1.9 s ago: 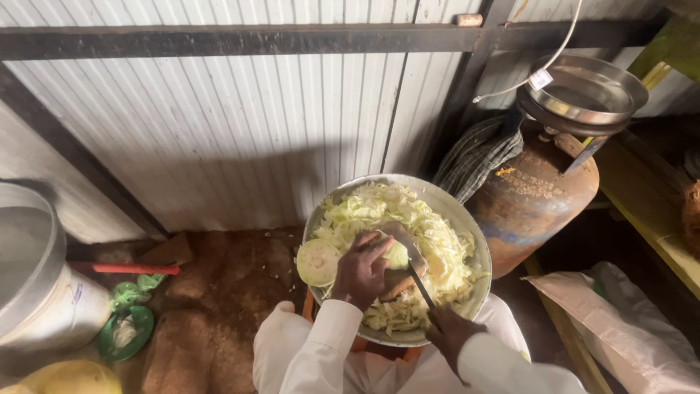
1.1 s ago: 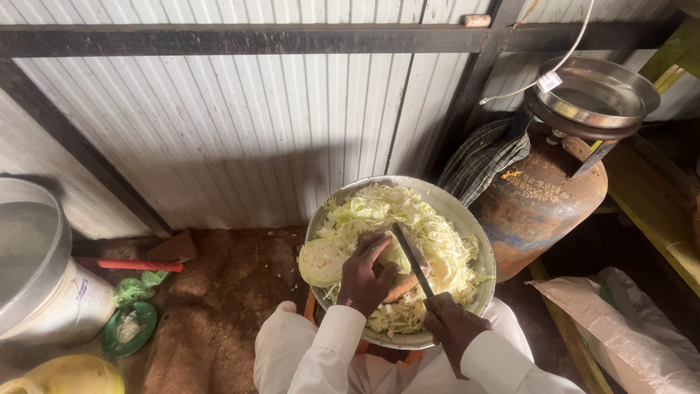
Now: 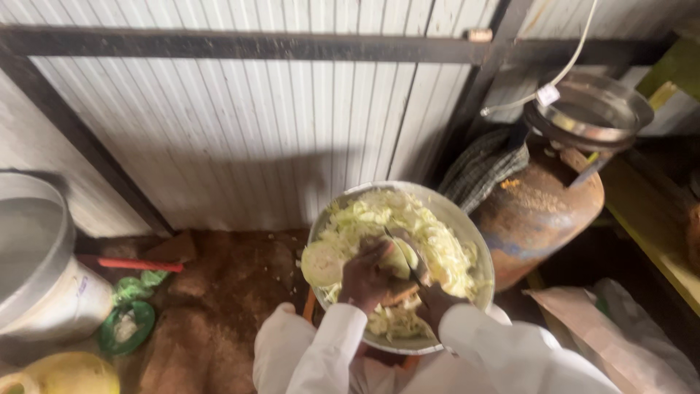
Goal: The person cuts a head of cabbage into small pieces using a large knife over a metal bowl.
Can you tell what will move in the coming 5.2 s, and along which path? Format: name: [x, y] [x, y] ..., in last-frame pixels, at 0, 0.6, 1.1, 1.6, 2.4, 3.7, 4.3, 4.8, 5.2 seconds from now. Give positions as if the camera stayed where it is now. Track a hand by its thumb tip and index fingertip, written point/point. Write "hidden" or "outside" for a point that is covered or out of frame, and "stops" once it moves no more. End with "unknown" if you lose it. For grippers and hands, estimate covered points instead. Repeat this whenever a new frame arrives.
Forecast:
large dark-bladed knife: [408, 266] [415, 264] [429, 268] [410, 266] [405, 263] [400, 258] [402, 258] [418, 282] [429, 273]
right hand: [431, 322]/[420, 308] [418, 303]/[427, 298] [435, 306]/[437, 302] [419, 308]/[426, 307] [411, 306]/[426, 299] [409, 297]/[416, 292] [407, 293]/[414, 287] [423, 309]/[431, 305] [436, 305]/[438, 303]

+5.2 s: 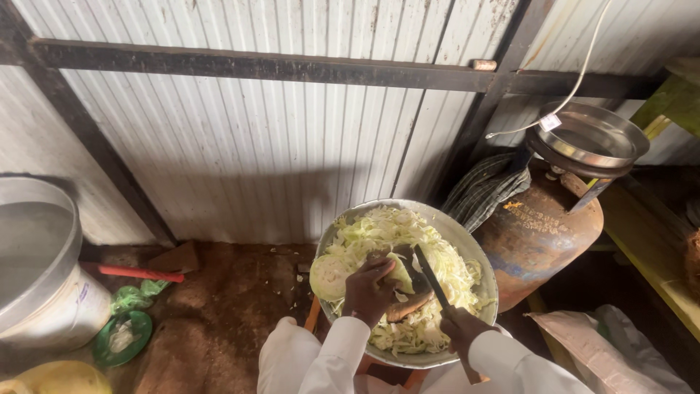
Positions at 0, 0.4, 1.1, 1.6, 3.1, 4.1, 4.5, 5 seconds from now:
large dark-bladed knife: [436, 288] [429, 286] [416, 283] [416, 281] [414, 280] [416, 281] [411, 282] [407, 278]
right hand: [444, 319]/[445, 318] [438, 328]/[437, 325] [420, 319]/[426, 320] [413, 325]/[424, 316] [420, 320]/[428, 323] [426, 322]/[430, 322] [416, 321]/[429, 322] [423, 324]/[416, 311]

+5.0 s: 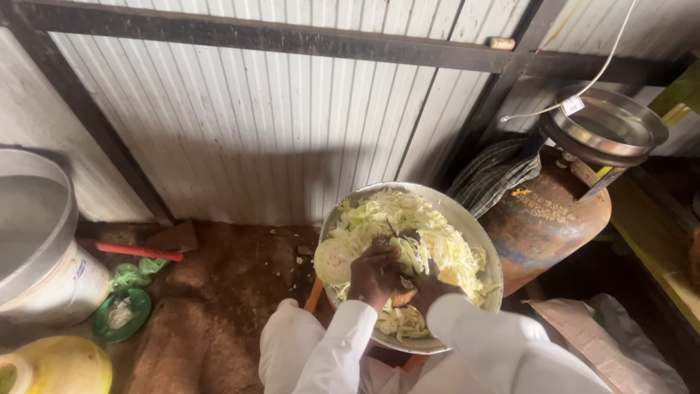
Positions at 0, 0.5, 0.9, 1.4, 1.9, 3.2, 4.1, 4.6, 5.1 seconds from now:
large dark-bladed knife: [412, 265] [439, 277] [420, 274] [413, 267] [404, 255] [420, 279] [413, 271] [409, 263] [421, 283]
right hand: [427, 311]/[421, 298] [445, 317]/[447, 310] [427, 315]/[436, 314] [420, 307]/[434, 306] [413, 294]/[429, 283] [430, 319]/[438, 318] [420, 312]/[436, 310] [416, 306]/[434, 294] [430, 329]/[447, 322]

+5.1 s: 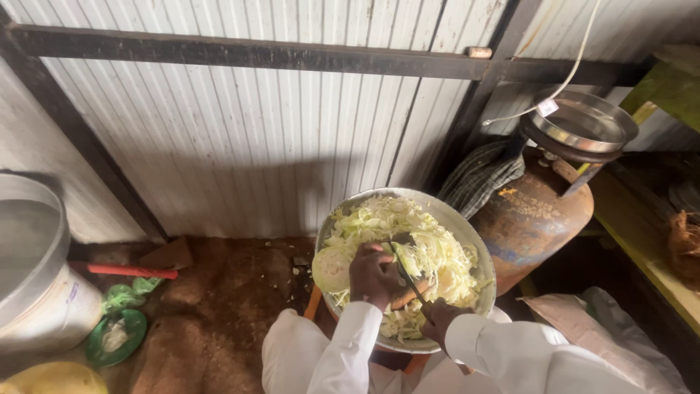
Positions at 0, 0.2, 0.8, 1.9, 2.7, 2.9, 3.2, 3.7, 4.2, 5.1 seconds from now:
large dark-bladed knife: [412, 285] [418, 296] [423, 289] [404, 272] [436, 299] [444, 296] [450, 289] [456, 279] [465, 275] [489, 288]
small cabbage wedge: [396, 266] [393, 267] [391, 267] [393, 267] [399, 262] [406, 262] [415, 256] hidden hidden hidden
left hand: [389, 264]/[389, 260] [387, 265]/[386, 254] [386, 261]/[389, 250] [386, 259]/[390, 257] [392, 254]/[394, 250] [400, 258]/[401, 253] [412, 258]/[412, 248] [425, 242]/[426, 238] [426, 234]/[426, 227] [436, 222]/[455, 222]
right hand: [424, 328]/[439, 321] [435, 345]/[449, 335] [436, 333]/[439, 330] [412, 310]/[416, 312] [456, 344]/[467, 337] [464, 336]/[476, 335] [468, 329]/[481, 330] [474, 318]/[477, 313] [479, 313]/[479, 317] [505, 333]/[513, 344]

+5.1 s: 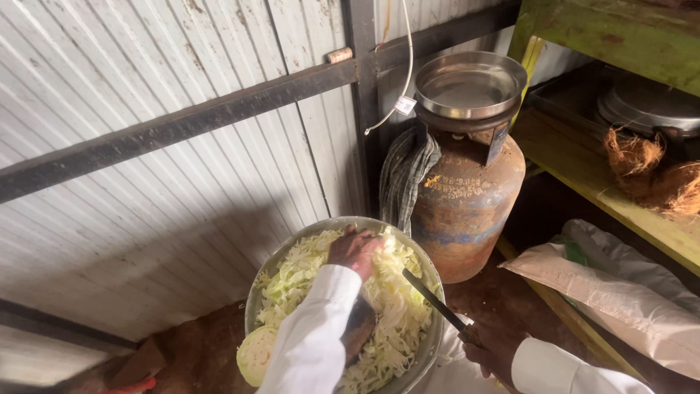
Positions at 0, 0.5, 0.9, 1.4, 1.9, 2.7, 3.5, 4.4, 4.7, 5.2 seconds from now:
large dark-bladed knife: [436, 302] [433, 306] [427, 305] [425, 306] [424, 310] [421, 311] [423, 313] [424, 315] [426, 318] [427, 320]
left hand: [363, 251]/[383, 242] [338, 252]/[352, 239] [324, 244]/[333, 231] [318, 252]/[321, 242] [309, 243]/[323, 230] [282, 262]/[290, 232] [292, 257]/[290, 253] [286, 259]/[301, 241] [300, 278]/[312, 248] [303, 270]/[308, 266]
right hand: [465, 348]/[476, 356] [460, 347]/[470, 357] [454, 350]/[461, 354] [453, 351]/[459, 353] [453, 355]/[463, 361] [449, 356]/[458, 361] [452, 360]/[461, 364] [451, 362]/[455, 363] [453, 363]/[457, 365] [453, 365]/[460, 370]

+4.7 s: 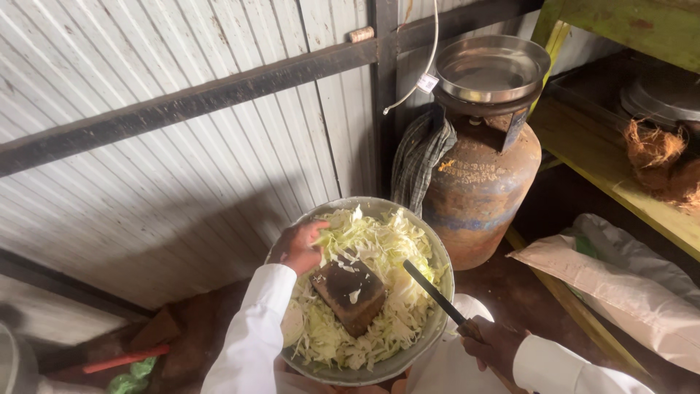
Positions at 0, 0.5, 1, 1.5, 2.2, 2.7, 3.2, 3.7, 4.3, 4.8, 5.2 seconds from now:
large dark-bladed knife: [439, 297] [439, 299] [442, 299] [444, 301] [450, 298] [406, 317] [401, 290] [397, 302] [410, 310] [420, 303] [423, 305]
round cabbage half: [291, 325] [291, 325] [291, 325] [291, 325] [291, 325] [291, 325] [264, 328] [266, 326] [262, 328] [301, 309] [320, 316]
left hand: [317, 251]/[329, 223] [320, 245]/[324, 241] [352, 222]/[356, 217] [381, 222]/[386, 210] [364, 208]/[378, 197] [315, 258]/[320, 238] [292, 316]/[275, 289] [295, 340]/[268, 287] [292, 331]/[251, 281] [337, 326]/[301, 261] [328, 336]/[323, 264]
right hand: [464, 340]/[467, 343] [464, 342]/[469, 348] [469, 345]/[471, 346] [471, 349]/[476, 351] [472, 344]/[475, 346] [432, 358]/[429, 355] [421, 320]/[427, 324] [419, 338]/[421, 341] [430, 350]/[431, 357] [440, 350]/[437, 354] [440, 354]/[439, 352]

